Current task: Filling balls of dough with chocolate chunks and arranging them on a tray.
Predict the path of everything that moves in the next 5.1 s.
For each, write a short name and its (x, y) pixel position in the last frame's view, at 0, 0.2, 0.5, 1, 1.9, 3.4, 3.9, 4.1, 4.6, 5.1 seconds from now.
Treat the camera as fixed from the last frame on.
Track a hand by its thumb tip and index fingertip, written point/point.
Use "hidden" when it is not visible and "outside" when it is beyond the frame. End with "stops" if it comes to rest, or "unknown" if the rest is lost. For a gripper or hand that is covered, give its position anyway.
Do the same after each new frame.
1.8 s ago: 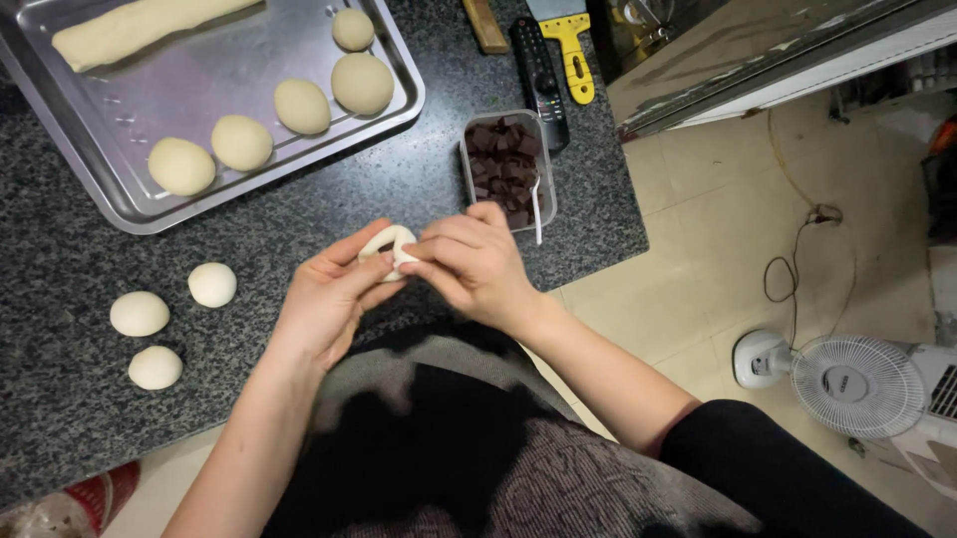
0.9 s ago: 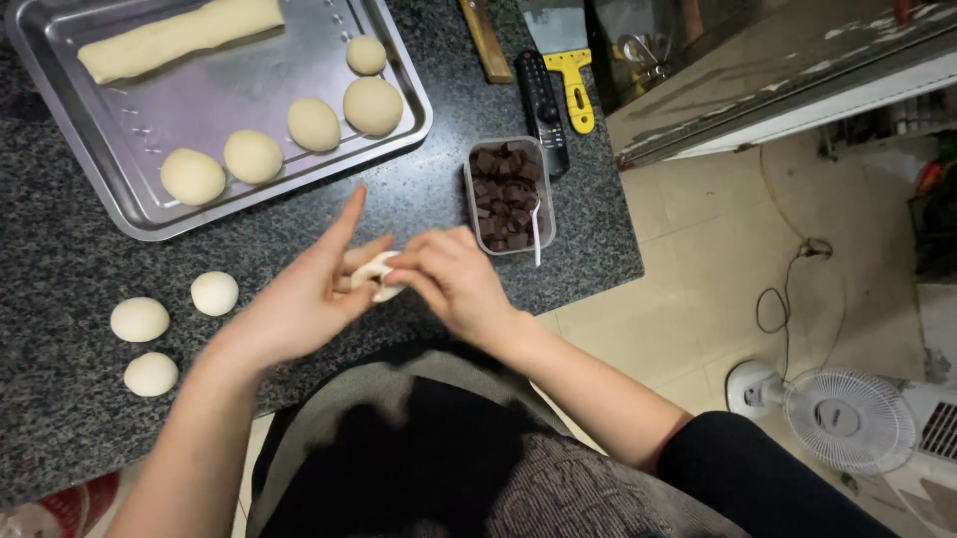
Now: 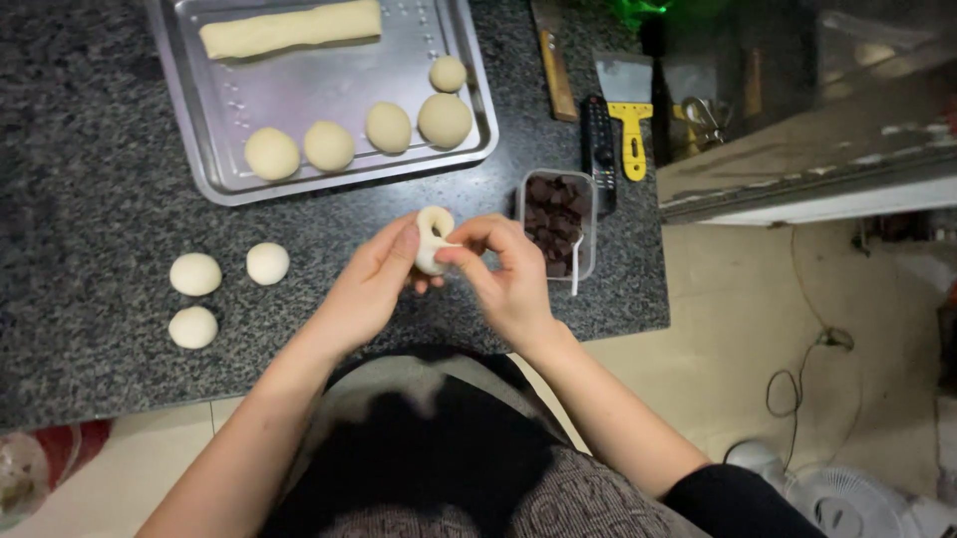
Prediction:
chocolate-filled dough ball: (434, 241) (429, 249) (413, 263) (408, 270) (407, 267) (402, 263) (409, 243) (404, 257) (398, 274) (400, 261)
left hand: (411, 228)/(444, 225) (412, 234)/(443, 227) (390, 219)/(424, 250) (379, 208)/(418, 275) (382, 212)/(427, 282) (370, 196)/(418, 271) (369, 205)/(427, 248) (368, 204)/(421, 270) (370, 205)/(420, 292) (362, 186)/(418, 276)
right hand: (445, 254)/(453, 247) (444, 256)/(449, 232) (421, 271)/(433, 261) (416, 267)/(429, 265) (424, 259)/(427, 257) (404, 268)/(424, 244) (413, 255)/(438, 229) (415, 254)/(426, 249) (402, 266)/(418, 263) (407, 257)/(423, 258)

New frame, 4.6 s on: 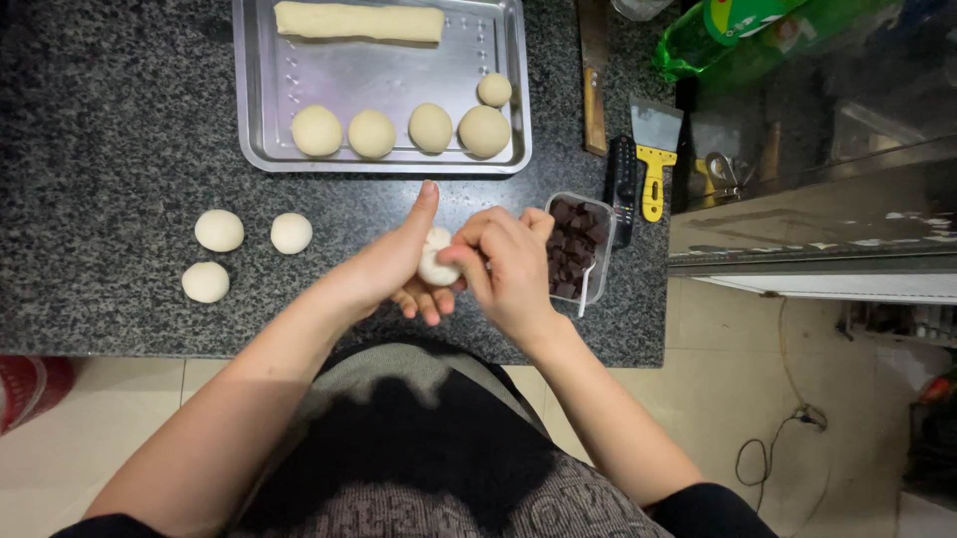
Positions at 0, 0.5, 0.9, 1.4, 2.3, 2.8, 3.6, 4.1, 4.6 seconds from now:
chocolate-filled dough ball: (438, 257) (443, 246) (458, 243) (441, 244) (301, 267) hidden hidden hidden hidden
left hand: (424, 188)/(451, 281) (422, 168)/(457, 262) (448, 191)/(458, 267) (430, 186)/(453, 267) (346, 277)/(329, 257) (361, 269)/(354, 245) (494, 386)/(540, 381) (384, 291)/(386, 286) (429, 438)/(427, 421)
right hand: (445, 249)/(461, 249) (452, 242)/(466, 246) (456, 251)/(476, 223) (454, 267)/(469, 223) (408, 292)/(427, 269) (487, 271)/(489, 286) (512, 346)/(491, 327) (464, 338)/(449, 336) (492, 441)/(481, 444)

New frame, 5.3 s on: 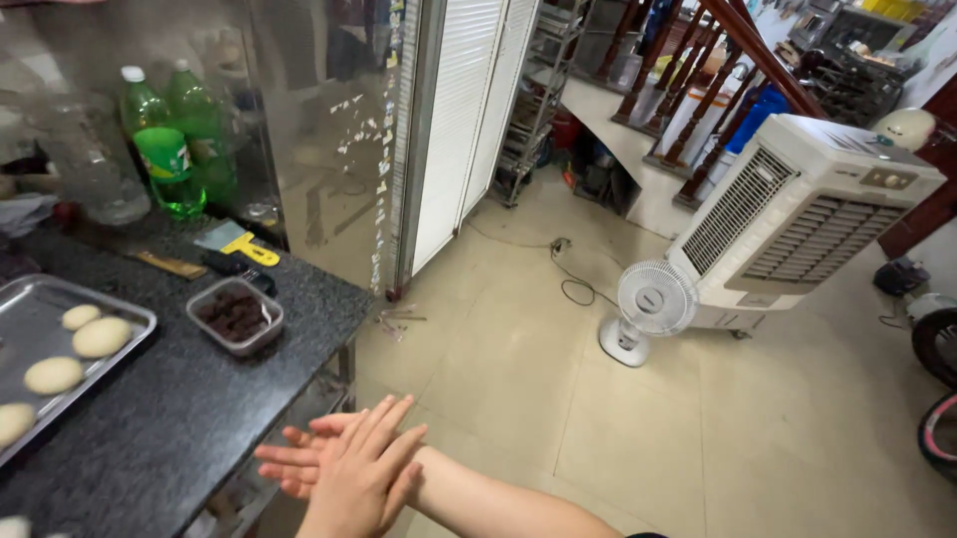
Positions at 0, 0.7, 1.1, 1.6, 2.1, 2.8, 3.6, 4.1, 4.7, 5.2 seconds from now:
chocolate-filled dough ball: hidden outside outside outside outside outside outside outside (77, 481) (110, 504)
left hand: (414, 471)/(421, 426) outside outside outside outside outside outside outside outside outside
right hand: (314, 428)/(298, 438) (417, 492)/(365, 533) outside outside outside (430, 537)/outside (317, 534)/outside outside (146, 491)/(133, 480) (148, 511)/(125, 507)

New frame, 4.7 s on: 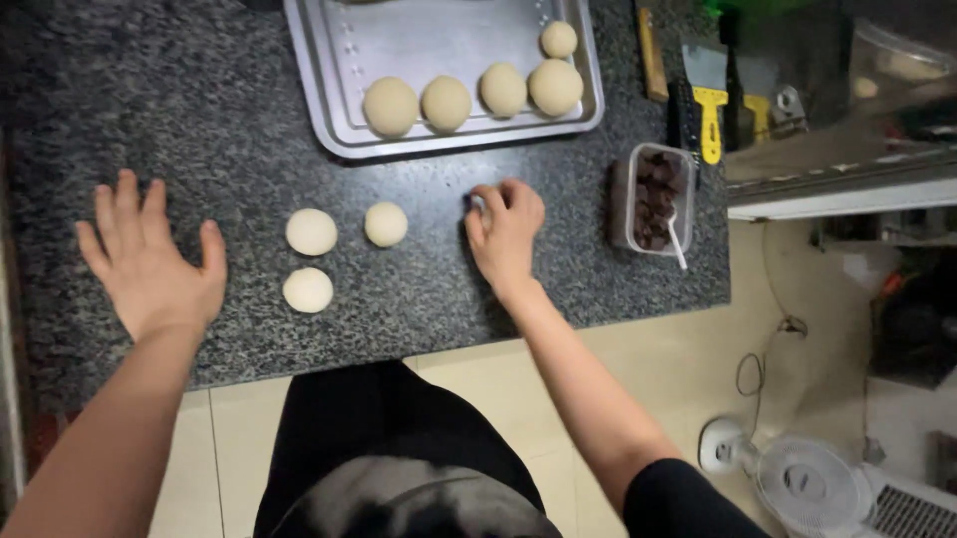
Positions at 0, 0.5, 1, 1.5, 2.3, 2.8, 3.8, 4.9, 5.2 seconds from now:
chocolate-filled dough ball: (487, 214) (473, 247) (461, 276) (491, 250) (486, 259) (498, 223) (446, 252) (447, 245) (319, 269)
left hand: (206, 226)/(152, 191) (204, 224)/(149, 187) (203, 224)/(150, 188) (203, 224)/(149, 188) (208, 221)/(155, 186) (206, 214)/(156, 179) (201, 235)/(152, 199) (467, 255)/(433, 245) (447, 251)/(438, 229)
right hand: (467, 216)/(472, 199) (452, 230)/(448, 211) (451, 278)/(445, 260) (472, 248)/(474, 223) (467, 260)/(472, 234) (469, 226)/(475, 202) (491, 262)/(523, 232) (490, 255)/(509, 235) (489, 253)/(501, 231)

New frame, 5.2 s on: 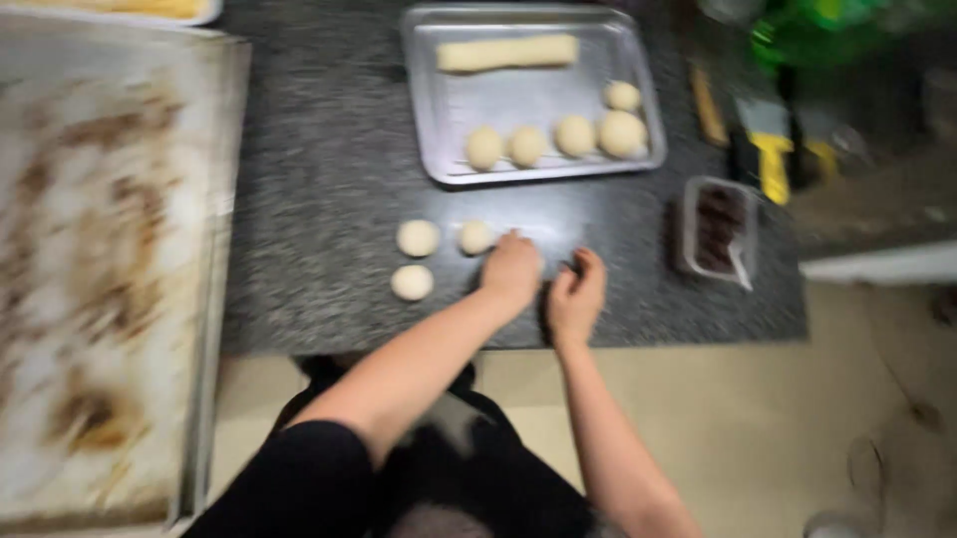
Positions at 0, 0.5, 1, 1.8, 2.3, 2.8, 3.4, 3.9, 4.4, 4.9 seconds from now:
chocolate-filled dough ball: (430, 268) (187, 279) outside (4, 470) stops
small white dough ball: (411, 281) (411, 281) (411, 281) (417, 297) (540, 294) (564, 286) (536, 254) (535, 262) (534, 271) (534, 271)
left hand: (532, 272)/(525, 253) (206, 296)/(139, 268) (9, 464)/outside (264, 331)/(224, 294) (384, 289)/(314, 201) (386, 278)/(312, 192) (383, 285)/(306, 201) (384, 285)/(312, 197) (367, 266)/(332, 199) (380, 294)/(312, 204)
right hand: (570, 269)/(582, 250) (568, 262)/(581, 244) (465, 268)/(475, 247) (402, 308)/(407, 267) (528, 289)/(538, 275) (549, 276)/(551, 266) (515, 252)/(530, 228) (464, 238)/(500, 188) (320, 284)/(320, 251) (391, 265)/(386, 241)

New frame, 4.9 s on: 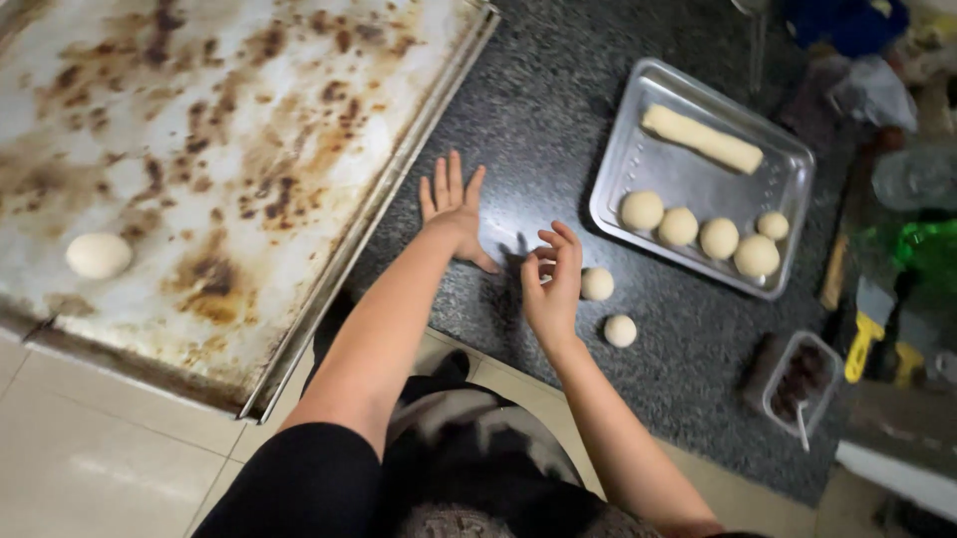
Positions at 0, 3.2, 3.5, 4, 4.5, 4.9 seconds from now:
yellow pump spray bottle: hidden outside outside outside (832, 503) (791, 364)
left hand: (492, 275)/(474, 164) outside outside outside (804, 456)/(797, 352) (576, 232)/(571, 213)
right hand: (530, 259)/(540, 236) outside outside outside outside (893, 273)/(862, 342)

